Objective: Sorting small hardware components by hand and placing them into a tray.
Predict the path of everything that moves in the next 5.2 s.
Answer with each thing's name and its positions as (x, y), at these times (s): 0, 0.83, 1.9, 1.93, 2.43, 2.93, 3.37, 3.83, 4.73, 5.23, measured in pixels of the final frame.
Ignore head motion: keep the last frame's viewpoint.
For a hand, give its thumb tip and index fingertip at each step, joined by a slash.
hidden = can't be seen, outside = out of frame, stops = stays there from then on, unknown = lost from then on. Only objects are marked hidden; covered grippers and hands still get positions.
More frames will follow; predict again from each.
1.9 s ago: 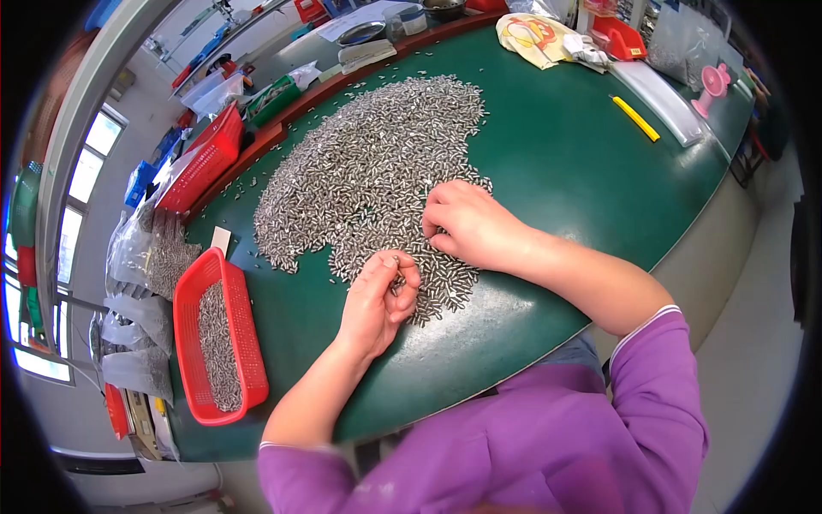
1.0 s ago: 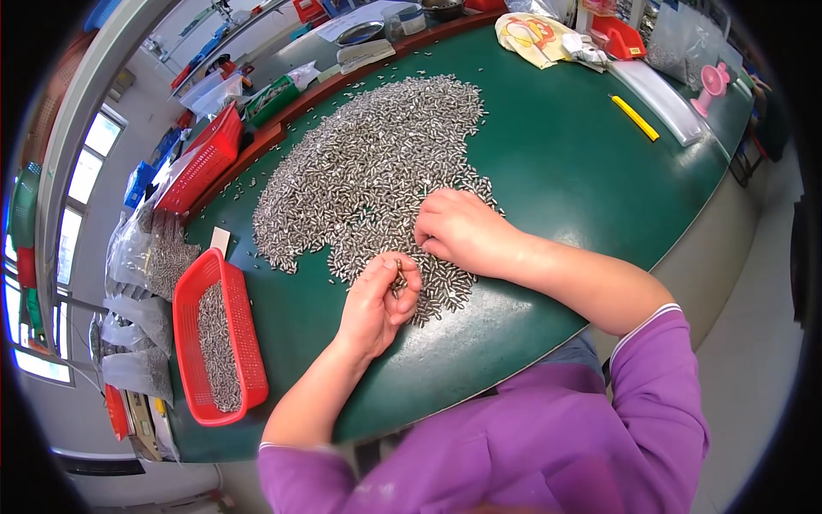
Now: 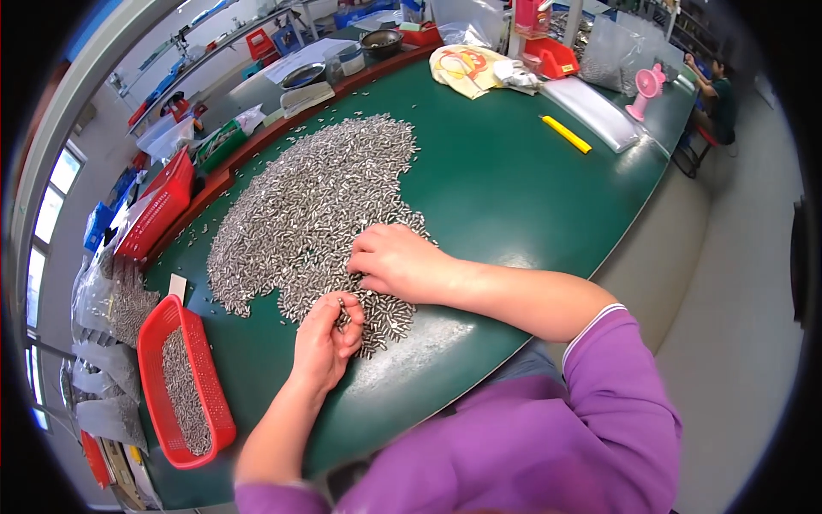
handful of small metal pins: (342, 317) (351, 312) (353, 306) (353, 306) (356, 307) (348, 304) (350, 308) (352, 310) (347, 309) (346, 302)
left hand: (333, 296)/(350, 299) (346, 295)/(357, 291) (343, 288)/(355, 289) (344, 289)/(356, 288) (348, 288)/(359, 289) (351, 292)/(358, 286) (343, 289)/(354, 290) (349, 297)/(359, 287) (339, 287)/(357, 291) (349, 291)/(357, 283)
right hand: (366, 283)/(357, 267) (348, 266)/(344, 259) (366, 264)/(361, 257) (364, 268)/(359, 262) (371, 277)/(362, 269) (359, 287)/(350, 286) (373, 279)/(363, 270) (361, 280)/(358, 273) (372, 282)/(362, 274) (358, 283)/(350, 280)

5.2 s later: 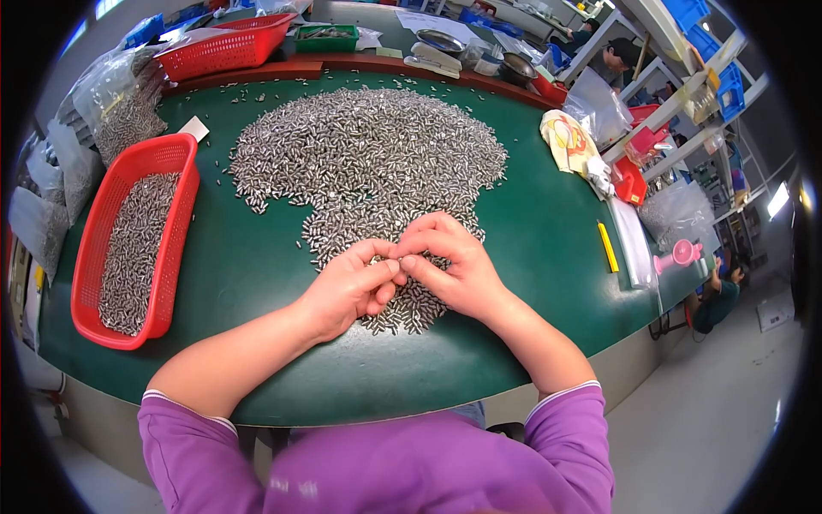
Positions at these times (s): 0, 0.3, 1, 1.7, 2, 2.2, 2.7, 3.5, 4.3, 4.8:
right hand: (408, 258)/(402, 250) (418, 251)/(409, 230) (422, 257)/(423, 246) (429, 246)/(430, 242) (433, 253)/(433, 244) (426, 245)/(426, 239) (425, 241)/(414, 209) (421, 242)/(414, 230) (416, 250)/(407, 231) (430, 245)/(426, 233)

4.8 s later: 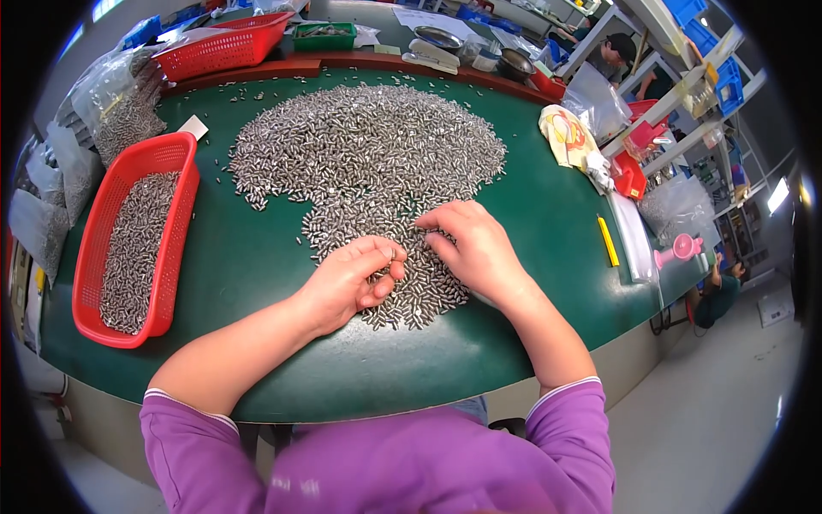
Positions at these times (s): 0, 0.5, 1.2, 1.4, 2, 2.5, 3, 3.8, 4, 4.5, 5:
right hand: (431, 240)/(426, 229) (428, 237)/(428, 232) (415, 258)/(410, 245) (421, 255)/(419, 247) (416, 245)/(407, 229) (412, 244)/(410, 237) (415, 251)/(409, 235) (409, 252)/(400, 234) (407, 262)/(404, 242) (406, 260)/(409, 248) (424, 250)/(417, 229)

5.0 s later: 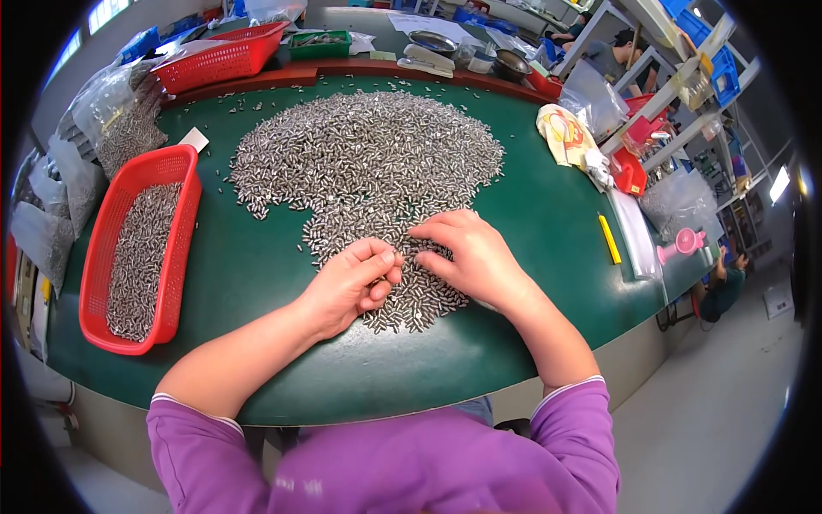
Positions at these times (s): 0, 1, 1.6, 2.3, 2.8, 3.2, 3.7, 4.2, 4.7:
left hand: (391, 253)/(395, 259) (389, 251)/(401, 260) (396, 260)/(401, 256) (392, 257)/(401, 257) (392, 255)/(399, 259) (387, 254)/(399, 260) (381, 248)/(390, 263) (390, 259)/(393, 260) (372, 255)/(380, 265)
right hand: (424, 254)/(416, 233) (416, 255)/(406, 236) (407, 257)/(404, 247) (416, 251)/(413, 241) (417, 254)/(407, 237) (418, 259)/(416, 250) (418, 256)/(415, 248) (404, 262)/(389, 228) (415, 258)/(415, 248)

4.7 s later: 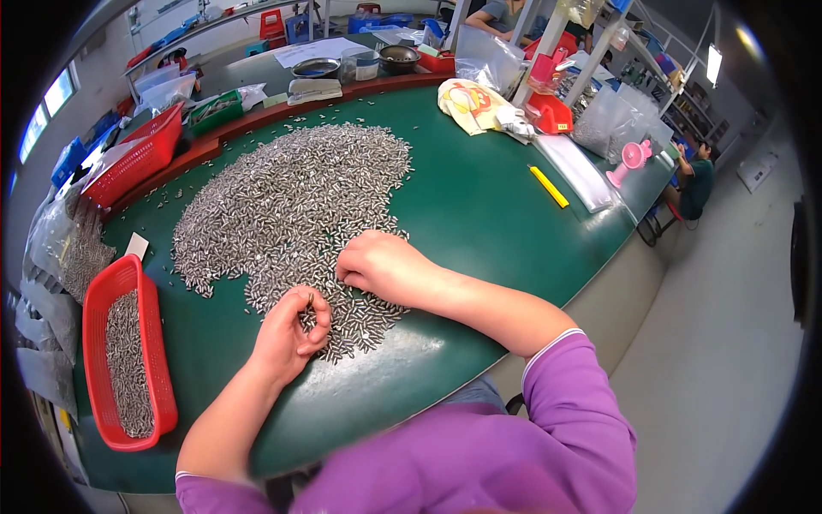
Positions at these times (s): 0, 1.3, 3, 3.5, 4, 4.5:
left hand: (306, 296)/(316, 302) (307, 292)/(319, 302) (310, 298)/(320, 299) (323, 298)/(326, 299) (308, 299)/(318, 301) (321, 299)/(324, 298)
right hand: (350, 282)/(346, 273) (347, 283)/(344, 277) (347, 279)/(344, 270) (332, 300)/(320, 292) (351, 283)/(345, 274) (333, 304)/(318, 295)

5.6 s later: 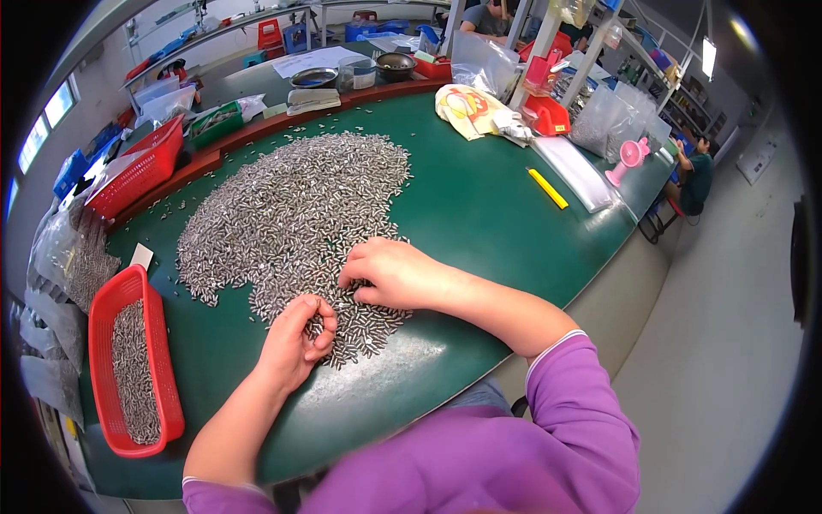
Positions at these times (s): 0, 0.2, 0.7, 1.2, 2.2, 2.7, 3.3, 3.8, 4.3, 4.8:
left hand: (313, 299)/(323, 310) (317, 301)/(324, 309) (321, 315)/(323, 305) (320, 303)/(322, 306) (310, 302)/(322, 306) (319, 306)/(324, 298) (309, 303)/(319, 307) (315, 301)/(322, 305) (306, 300)/(317, 307) (304, 299)/(315, 309)
right hand: (355, 292)/(344, 281) (353, 292)/(348, 285) (358, 287)/(350, 279) (334, 295)/(314, 279) (347, 296)/(339, 286) (328, 303)/(322, 299) (346, 290)/(344, 282) (331, 310)/(318, 293) (344, 292)/(338, 281) (348, 288)/(346, 280)

